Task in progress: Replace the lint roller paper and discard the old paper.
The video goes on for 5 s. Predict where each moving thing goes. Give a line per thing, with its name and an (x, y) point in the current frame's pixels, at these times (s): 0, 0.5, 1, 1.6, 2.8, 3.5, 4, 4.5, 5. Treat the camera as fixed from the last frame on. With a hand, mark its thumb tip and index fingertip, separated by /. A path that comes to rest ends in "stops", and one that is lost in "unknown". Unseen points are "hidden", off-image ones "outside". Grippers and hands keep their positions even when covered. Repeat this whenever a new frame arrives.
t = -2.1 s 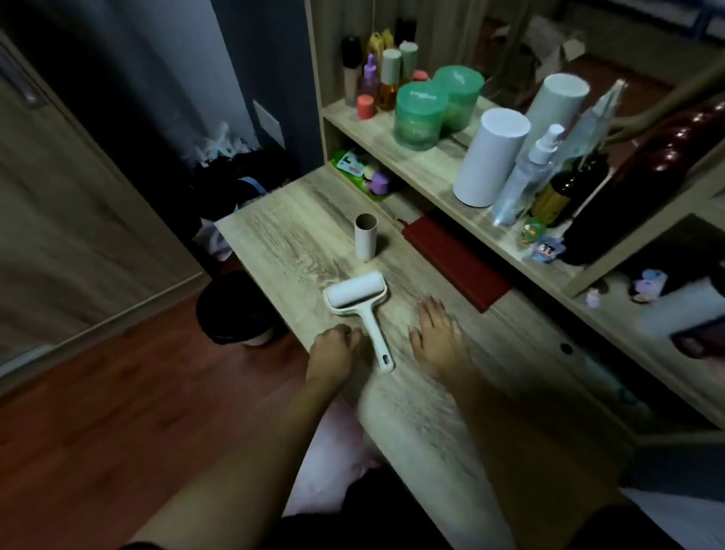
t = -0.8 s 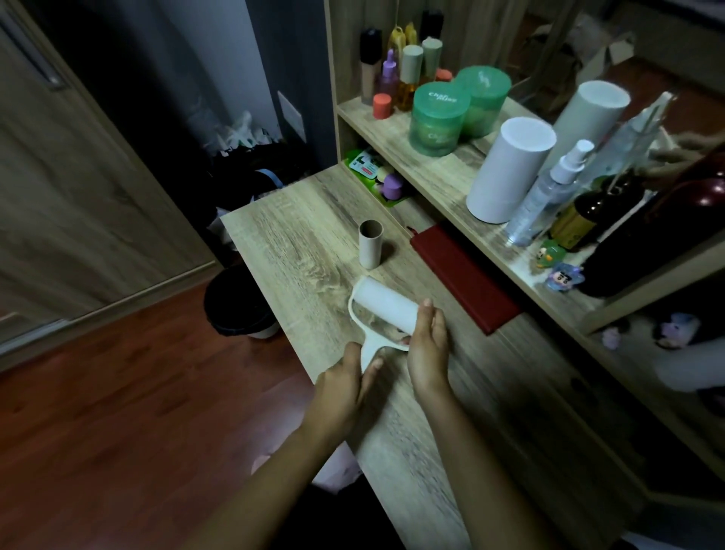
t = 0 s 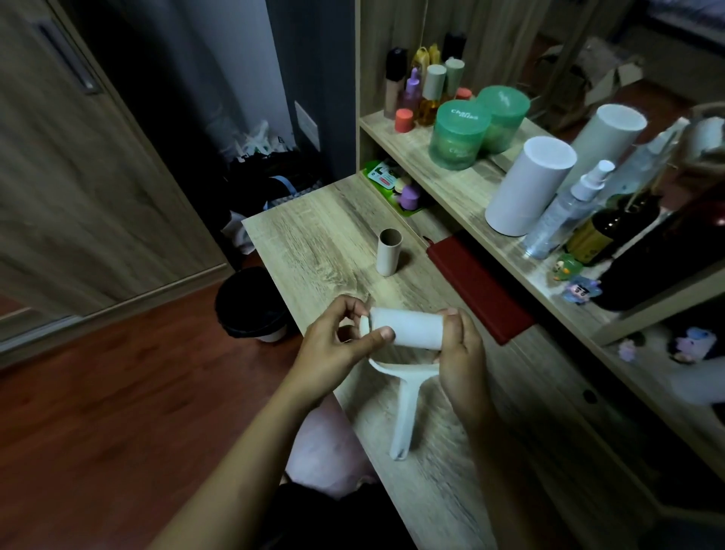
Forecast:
white lint roller handle: (410, 379) (409, 383) (428, 394) stops
white lint paper roll: (407, 329) (414, 329) (415, 339) (415, 349) (383, 335) (391, 326) (370, 329) (390, 311) (402, 316)
round white roller end cap: hidden hidden hidden hidden hidden (358, 333) (338, 336) (356, 315) (370, 322)
left hand: (391, 333)/(368, 323) (392, 320)/(391, 290) (403, 333)/(393, 304) (392, 348)/(377, 337) (362, 338)/(354, 334) (370, 326)/(357, 317) (349, 331)/(335, 323) (365, 310)/(351, 299) (372, 313)/(371, 305)
right hand: (448, 314)/(431, 319) (452, 315)/(436, 326) (449, 322)/(438, 334) (449, 331)/(438, 338) (439, 342)/(433, 343) (419, 319)/(415, 306) (416, 321)/(415, 312) (417, 277)/(403, 288) (417, 298)/(418, 304)

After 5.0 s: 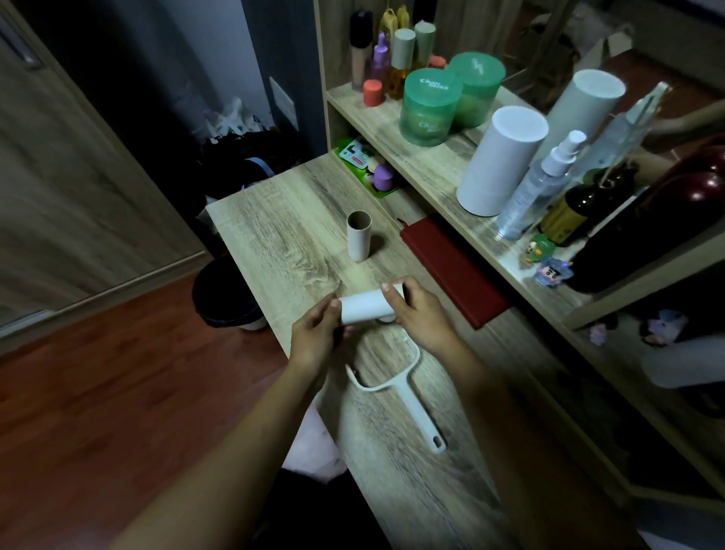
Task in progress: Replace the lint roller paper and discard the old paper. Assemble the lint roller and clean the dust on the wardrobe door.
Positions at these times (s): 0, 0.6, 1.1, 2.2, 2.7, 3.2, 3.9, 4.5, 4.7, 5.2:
white lint paper roll: (369, 304) (384, 285) (388, 276) (196, 251) (229, 286) hidden hidden hidden hidden hidden
round white roller end cap: (338, 311) (345, 326) (351, 333) hidden hidden hidden hidden (341, 331) (341, 331) (350, 333)
left hand: (338, 302)/(339, 293) (357, 333)/(343, 316) (347, 323)/(339, 308) (153, 248)/(149, 247) (201, 290)/(195, 286) (190, 271)/(185, 271) (106, 149)/(113, 154) (255, 241)/(249, 224) (296, 283)/(289, 259) (348, 335)/(353, 311)
right hand: (385, 285)/(388, 290) (398, 290)/(396, 284) (388, 279)/(389, 276) (189, 260)/(206, 251) (219, 290)/(240, 282) (205, 270)/(227, 261) (135, 159)/(164, 140) (310, 208)/(329, 169) (346, 219)/(370, 179) (351, 238)/(348, 197)

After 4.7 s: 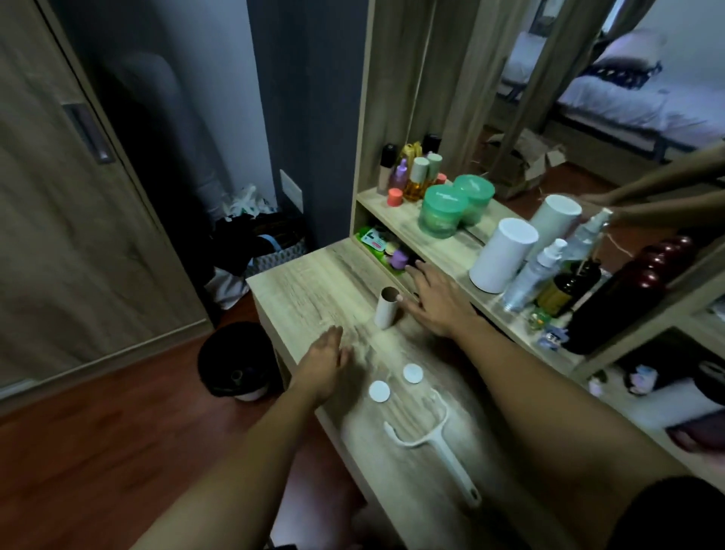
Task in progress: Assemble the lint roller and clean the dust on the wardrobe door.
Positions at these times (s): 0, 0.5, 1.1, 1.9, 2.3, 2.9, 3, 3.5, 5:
white lint paper roll: (387, 308) (387, 308) (396, 302) (388, 315) (389, 317) (363, 314) (357, 311) (359, 311) (378, 316)
round white roller end cap: (412, 373) (412, 373) (412, 373) (412, 373) (412, 373) (412, 373) (412, 373) (409, 372) (399, 310)
round white roller end cap: (379, 391) (386, 392) (364, 362) (364, 326) (365, 329) (331, 316) (324, 314) (326, 314) hidden
left hand: (349, 346)/(338, 326) (388, 394)/(387, 372) (367, 356)/(359, 347) (370, 330)/(361, 316) (369, 331)/(362, 322) (337, 313)/(330, 304) (331, 311)/(326, 302) (330, 309)/(329, 301) (357, 315)/(359, 319)
right hand: (398, 294)/(409, 264) (386, 308)/(382, 275) (408, 287)/(406, 284) (403, 302)/(394, 299) (402, 303)/(393, 302) (402, 322)/(394, 311) (402, 339)/(397, 331) (403, 367)/(403, 350) (417, 336)/(431, 311)

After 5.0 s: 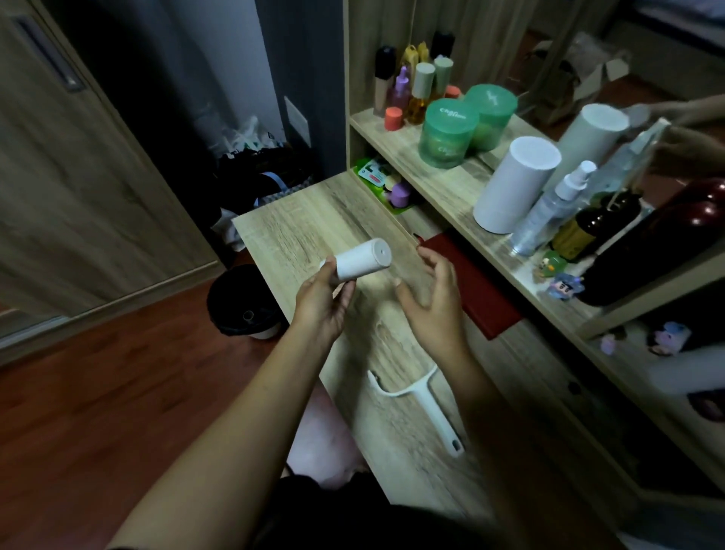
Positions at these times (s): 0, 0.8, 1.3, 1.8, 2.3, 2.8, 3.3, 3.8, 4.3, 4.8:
white lint roller handle: (420, 389) (419, 335) (391, 297) (386, 303) (378, 289) (369, 291) (368, 295) (362, 299) (347, 299) (352, 275)
white lint paper roll: (360, 260) (348, 275) (331, 300) (340, 301) (334, 271) (329, 272) (330, 277) (331, 281) (324, 267) (336, 241)
round white roller end cap: (382, 253) (366, 269) (347, 317) (347, 335) hidden hidden hidden hidden hidden hidden
left hand: (333, 259)/(337, 263) (331, 274)/(334, 281) (314, 282)/(318, 281) (329, 284)/(333, 272) (357, 278)/(333, 247) (355, 285)/(330, 249) (353, 290)/(330, 255) (352, 294)/(332, 260) (342, 280)/(321, 247) (342, 257)/(333, 213)
right hand: (397, 284)/(416, 255) (417, 318)/(411, 343) (383, 280)/(393, 301) (377, 291)/(394, 311) (369, 278)/(391, 302) (361, 275)/(382, 296) (364, 273)/(378, 297) (361, 274)/(374, 297) (353, 299)/(350, 309) (355, 279)/(353, 288)

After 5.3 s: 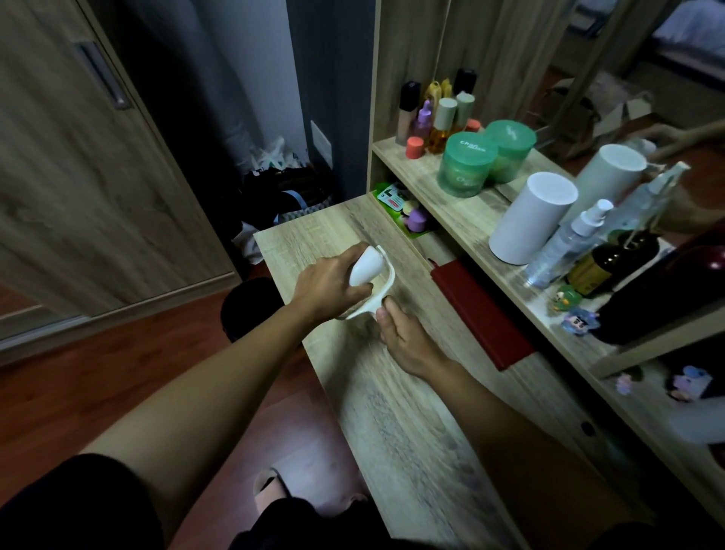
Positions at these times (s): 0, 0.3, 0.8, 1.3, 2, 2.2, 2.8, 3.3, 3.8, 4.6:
white lint roller handle: (374, 304) (376, 305) (393, 303) (353, 288) (149, 191) (138, 168) (164, 97) (154, 88) (55, 76) outside
white lint paper roll: (364, 270) (369, 269) (371, 278) (331, 265) (129, 164) (121, 141) (154, 75) (146, 66) (44, 51) outside
wooden sliding wardrobe door: (102, 181) (102, 181) (102, 181) (102, 181) (102, 181) (102, 181) outside outside outside outside
left hand: (369, 285)/(366, 240) (371, 284)/(367, 240) (339, 259)/(344, 240) (300, 266)/(293, 252) (39, 172)/(48, 165) (46, 154)/(45, 138) (96, 97)/(102, 88) (87, 95)/(85, 100) outside outside
right hand: (375, 309)/(369, 315) (379, 309)/(371, 314) (396, 308)/(392, 320) (355, 295)/(360, 308) (138, 197)/(151, 204) (128, 172)/(141, 179) (155, 101)/(163, 109) (147, 93)/(153, 99) (48, 84)/(51, 89) outside

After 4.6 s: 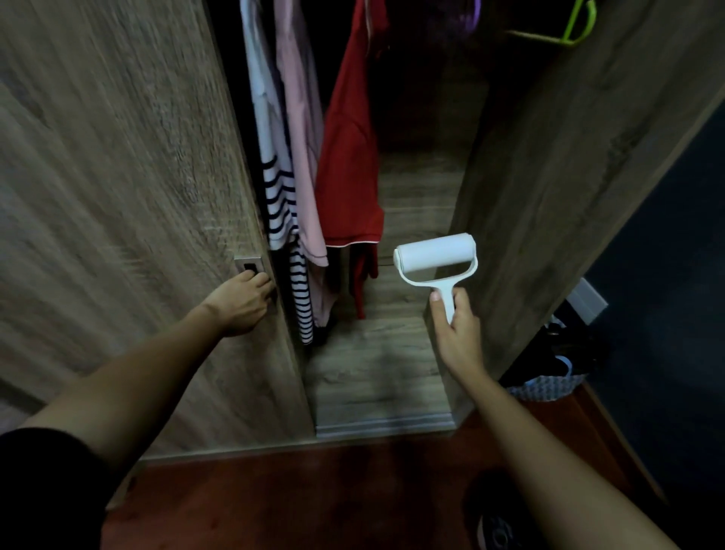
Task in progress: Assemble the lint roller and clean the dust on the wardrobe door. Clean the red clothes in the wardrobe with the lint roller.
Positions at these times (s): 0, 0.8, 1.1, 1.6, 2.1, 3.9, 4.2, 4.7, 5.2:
white lint roller handle: (444, 287) (440, 249) (446, 194) (355, 118) (306, 148) (332, 244) (320, 93) (336, 138) (346, 164)
white lint paper roll: (435, 253) (428, 218) (438, 162) (335, 76) (273, 119) (315, 232) (290, 63) (312, 124) (324, 151)
wooden sliding wardrobe door: (119, 227) (20, 120) stops
red polo shirt: (351, 170) (351, 170) (374, 135) (342, 141) (330, 106) (320, 98) (320, 108) (308, 117) (303, 110)
left hand: (260, 304)/(246, 303) (344, 185)/(316, 148) (362, 173)/(347, 192) (227, 121)/(232, 161) (219, 128)/(223, 164) (223, 136)/(220, 175) (226, 133)/(223, 169) (224, 138)/(217, 180) (223, 140)/(216, 182)
right hand: (434, 296)/(438, 307) (432, 255)/(438, 269) (435, 206)/(442, 210) (352, 130)/(342, 134) (314, 154)/(304, 168) (337, 250)/(337, 255) (327, 114)/(323, 125) (343, 148)/(341, 165) (354, 163)/(352, 180)

